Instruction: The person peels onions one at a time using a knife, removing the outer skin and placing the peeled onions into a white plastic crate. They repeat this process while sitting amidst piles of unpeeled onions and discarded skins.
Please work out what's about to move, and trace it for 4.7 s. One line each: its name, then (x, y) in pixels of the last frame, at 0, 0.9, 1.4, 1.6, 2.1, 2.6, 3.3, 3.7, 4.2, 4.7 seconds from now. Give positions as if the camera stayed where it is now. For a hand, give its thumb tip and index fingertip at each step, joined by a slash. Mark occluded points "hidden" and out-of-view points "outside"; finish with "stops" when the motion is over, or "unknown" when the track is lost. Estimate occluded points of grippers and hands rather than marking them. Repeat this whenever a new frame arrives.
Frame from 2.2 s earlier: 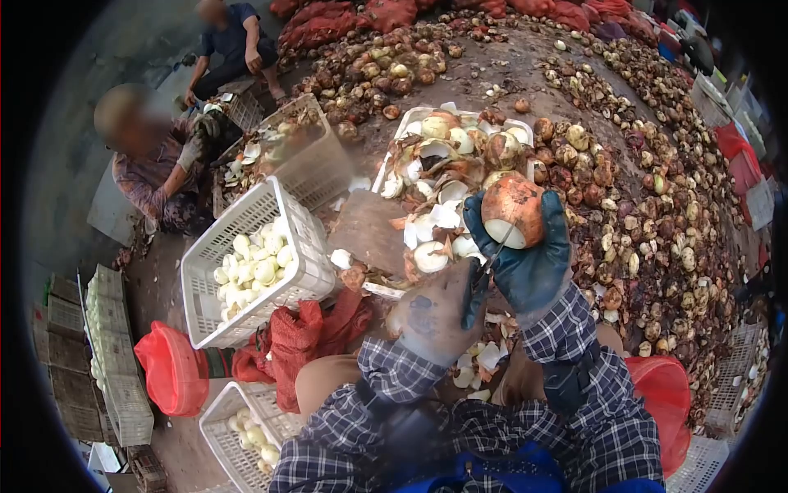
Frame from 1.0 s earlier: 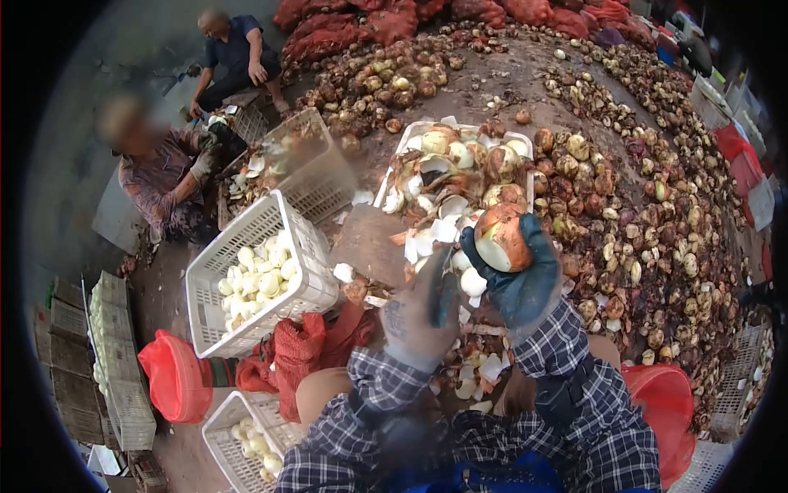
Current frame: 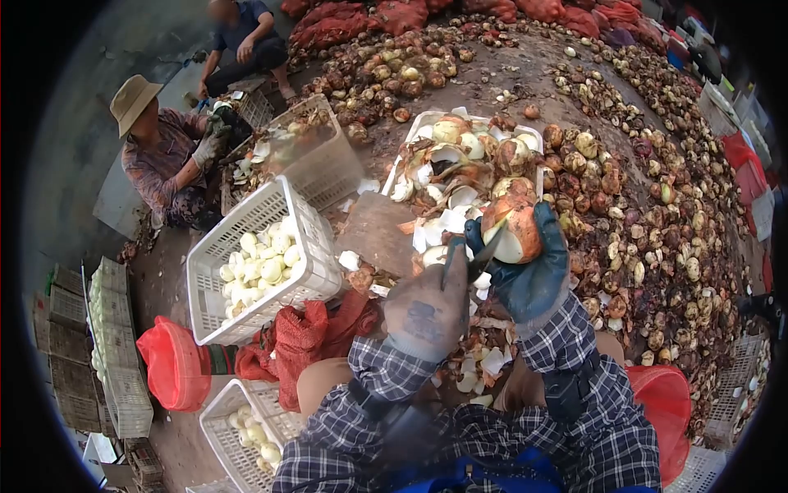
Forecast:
onion: (512, 230) (511, 232) (511, 230) (506, 233) (496, 244) (491, 243) (482, 261) (472, 271) (499, 244) (500, 249)
knife with wooden handle: (474, 271) (461, 263) (421, 260) (454, 263) (445, 273) (423, 253) (423, 245) (399, 239) (466, 286) (426, 253)
left hand: (454, 293)/(456, 242) (446, 281)/(447, 231) (436, 263)/(433, 224) (439, 283)/(439, 236) (414, 297)/(433, 243) (435, 281)/(426, 250) (440, 258)/(429, 243) (425, 255)/(428, 249) (462, 289)/(448, 245) (433, 257)/(423, 249)
right hand: (552, 210)/(512, 200) (537, 222)/(516, 205) (525, 235)/(518, 206) (521, 233)/(508, 202) (508, 250)/(491, 208) (498, 251)/(495, 209) (459, 292)/(474, 226) (492, 275)/(461, 233) (525, 237)/(498, 212) (546, 231)/(498, 212)

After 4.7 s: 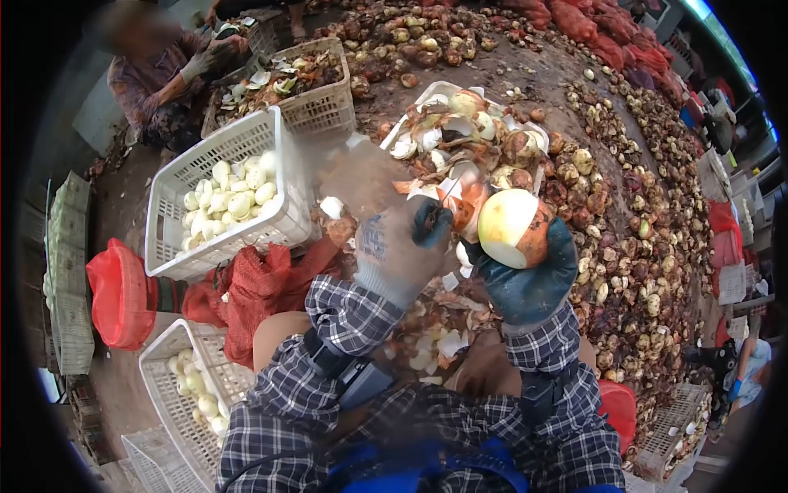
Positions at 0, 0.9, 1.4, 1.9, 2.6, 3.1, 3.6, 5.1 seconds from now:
onion: (515, 229) (522, 225) (522, 221) (520, 222) (539, 212) (529, 220) (524, 221) (504, 225)
knife with wooden handle: (438, 214) (442, 230) (466, 263) (466, 264) (464, 262) (464, 258) (452, 245) (435, 236)
left hand: (446, 221)/(435, 210) (434, 241)/(432, 195) (437, 264)/(451, 216) (436, 274)/(458, 216) (434, 266)/(446, 215) (434, 259)/(455, 199) (444, 264)/(458, 221) (458, 267)/(463, 258)
right hand: (567, 224)/(519, 194) (576, 218)/(526, 190) (575, 216)/(522, 187) (567, 225)/(528, 194) (538, 244)/(560, 177) (528, 255)/(544, 180) (494, 244)/(549, 176) (533, 237)/(508, 190)

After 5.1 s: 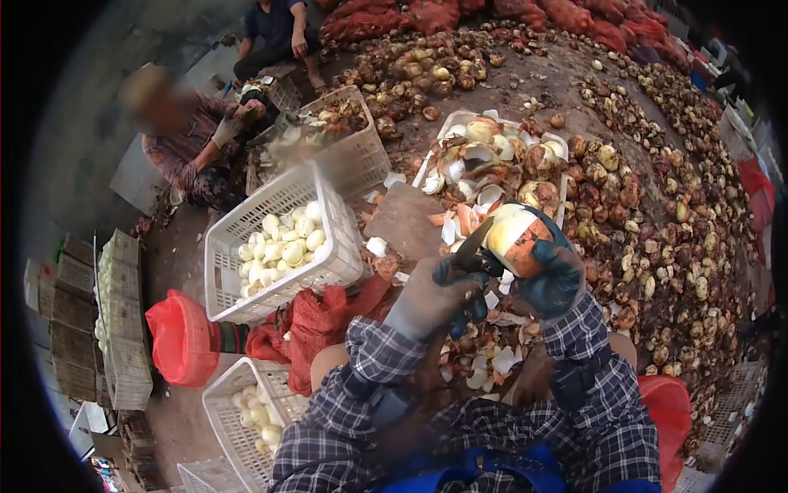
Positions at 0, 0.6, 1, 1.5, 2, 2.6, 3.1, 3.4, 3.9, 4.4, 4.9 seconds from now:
onion: (518, 240) (520, 234) (526, 233) (528, 234) (527, 233) (516, 245) (505, 263) (531, 246) stops
knife with wooden handle: (461, 260) (486, 272) (493, 274) (494, 276) (487, 267) (455, 249) (443, 230) (493, 283) (473, 268) (453, 253) (488, 268)
left hand: (482, 284)/(489, 275) (476, 287)/(477, 245) (479, 284)/(488, 246) (478, 290)/(487, 249) (473, 278)/(472, 240) (497, 253)/(481, 210) (462, 234)/(447, 230) (477, 286)/(484, 247) (480, 282)/(473, 236) (471, 255)/(462, 230) (471, 283)/(477, 241)
right hand: (543, 246)/(518, 208) (552, 236)/(521, 206) (547, 239)/(531, 212) (549, 238)/(533, 207) (537, 246)/(532, 214) (517, 266)/(519, 216) (526, 265)/(500, 210) (556, 250)/(531, 195) (562, 240)/(539, 201) (551, 246)/(541, 202) (556, 235)/(530, 211)

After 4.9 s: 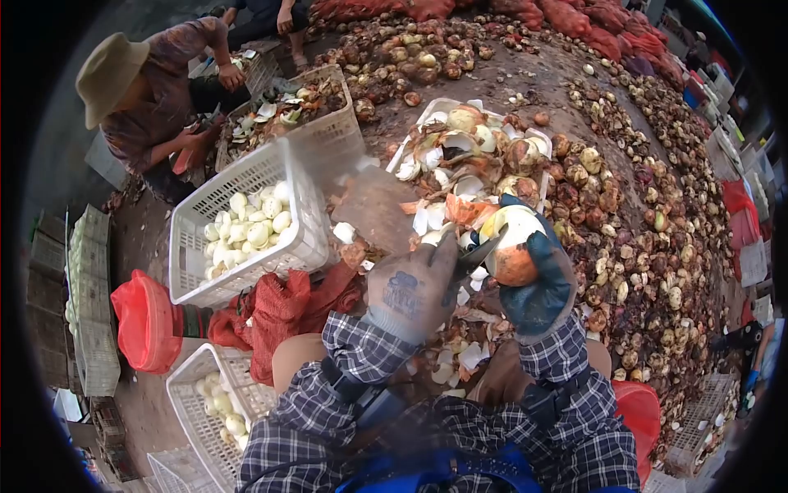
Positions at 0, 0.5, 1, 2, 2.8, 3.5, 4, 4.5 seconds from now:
onion: (515, 244) (502, 249) (491, 252) (479, 258) (492, 254) (481, 264) (493, 253) (500, 249)
knife with wooden handle: (463, 265) (435, 248) (411, 239) (415, 234) (430, 230) (429, 257) (401, 233) (437, 246)
left hand: (444, 280)/(453, 235) (475, 261)/(467, 220) (442, 252)/(437, 237) (444, 236)/(442, 228) (459, 252)/(446, 223) (444, 243)/(444, 224) (437, 234)/(423, 213) (468, 258)/(462, 217)
right hand: (542, 237)/(513, 207) (520, 256)/(505, 204) (503, 247)/(490, 221) (476, 278)/(479, 210) (501, 260)/(489, 216) (477, 277)/(481, 201) (503, 248)/(493, 225) (510, 247)/(502, 210)

